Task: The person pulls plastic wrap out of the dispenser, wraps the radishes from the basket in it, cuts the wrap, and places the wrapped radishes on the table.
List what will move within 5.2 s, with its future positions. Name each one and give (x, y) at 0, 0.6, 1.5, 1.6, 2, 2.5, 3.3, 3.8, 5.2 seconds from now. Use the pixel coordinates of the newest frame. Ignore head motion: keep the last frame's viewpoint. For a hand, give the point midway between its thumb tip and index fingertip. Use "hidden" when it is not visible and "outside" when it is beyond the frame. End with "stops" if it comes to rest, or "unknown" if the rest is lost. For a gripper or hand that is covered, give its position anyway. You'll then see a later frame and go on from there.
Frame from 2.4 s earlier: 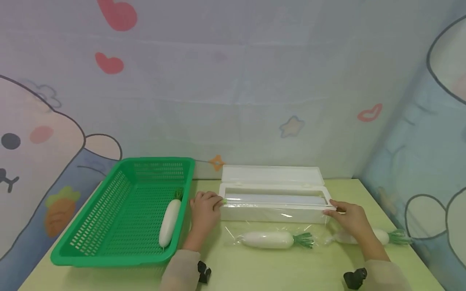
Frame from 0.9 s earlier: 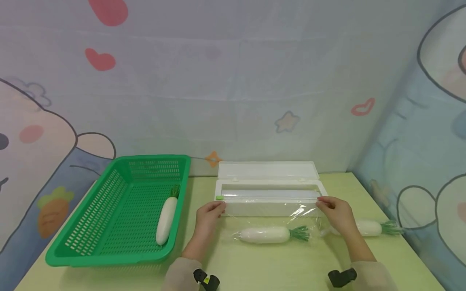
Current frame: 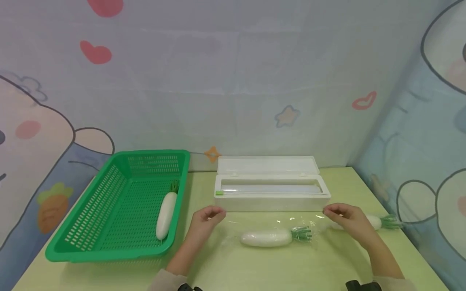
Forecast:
clear plastic wrap sheet: (274, 226) (275, 240) (273, 246) (273, 245) (274, 245) (275, 235) (275, 234) (277, 229) (276, 237)
left hand: (224, 209) (224, 250) (216, 245) (216, 242) (239, 235) (241, 235) (235, 227) (237, 229) (236, 250)
right hand: (317, 207) (329, 241) (323, 236) (327, 233) (309, 230) (301, 228) (304, 231) (314, 219) (312, 214)

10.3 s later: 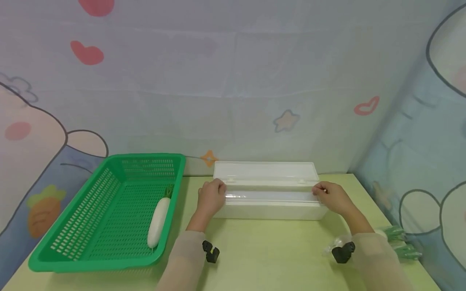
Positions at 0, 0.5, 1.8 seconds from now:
left hand: (224, 185) (229, 186) (226, 174)
right hand: (306, 188) (302, 190) (307, 176)

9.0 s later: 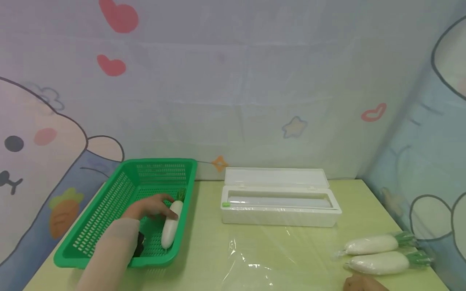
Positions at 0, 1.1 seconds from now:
white radish with green leaves: (173, 222) (175, 168)
left hand: (178, 206) (180, 157)

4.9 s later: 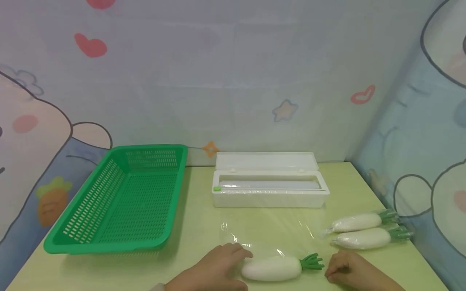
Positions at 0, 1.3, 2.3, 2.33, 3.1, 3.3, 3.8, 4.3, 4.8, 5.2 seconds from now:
white radish with green leaves: (277, 268) (273, 253) (268, 229) (268, 229) (268, 229) (268, 229) (268, 229) (269, 227) (269, 223) (268, 218)
clear plastic wrap sheet: (272, 241) (272, 234) (268, 220) (268, 219) (267, 220) (267, 220) (269, 219) (270, 219) (269, 216) (268, 215)
left hand: (245, 264) (222, 249) (220, 219) (220, 218) (220, 222) (219, 216) (247, 212) (253, 228) (251, 220) (249, 214)
right hand: (320, 270) (321, 250) (306, 210) (306, 210) (302, 217) (306, 212) (303, 198) (277, 223) (276, 218) (274, 215)

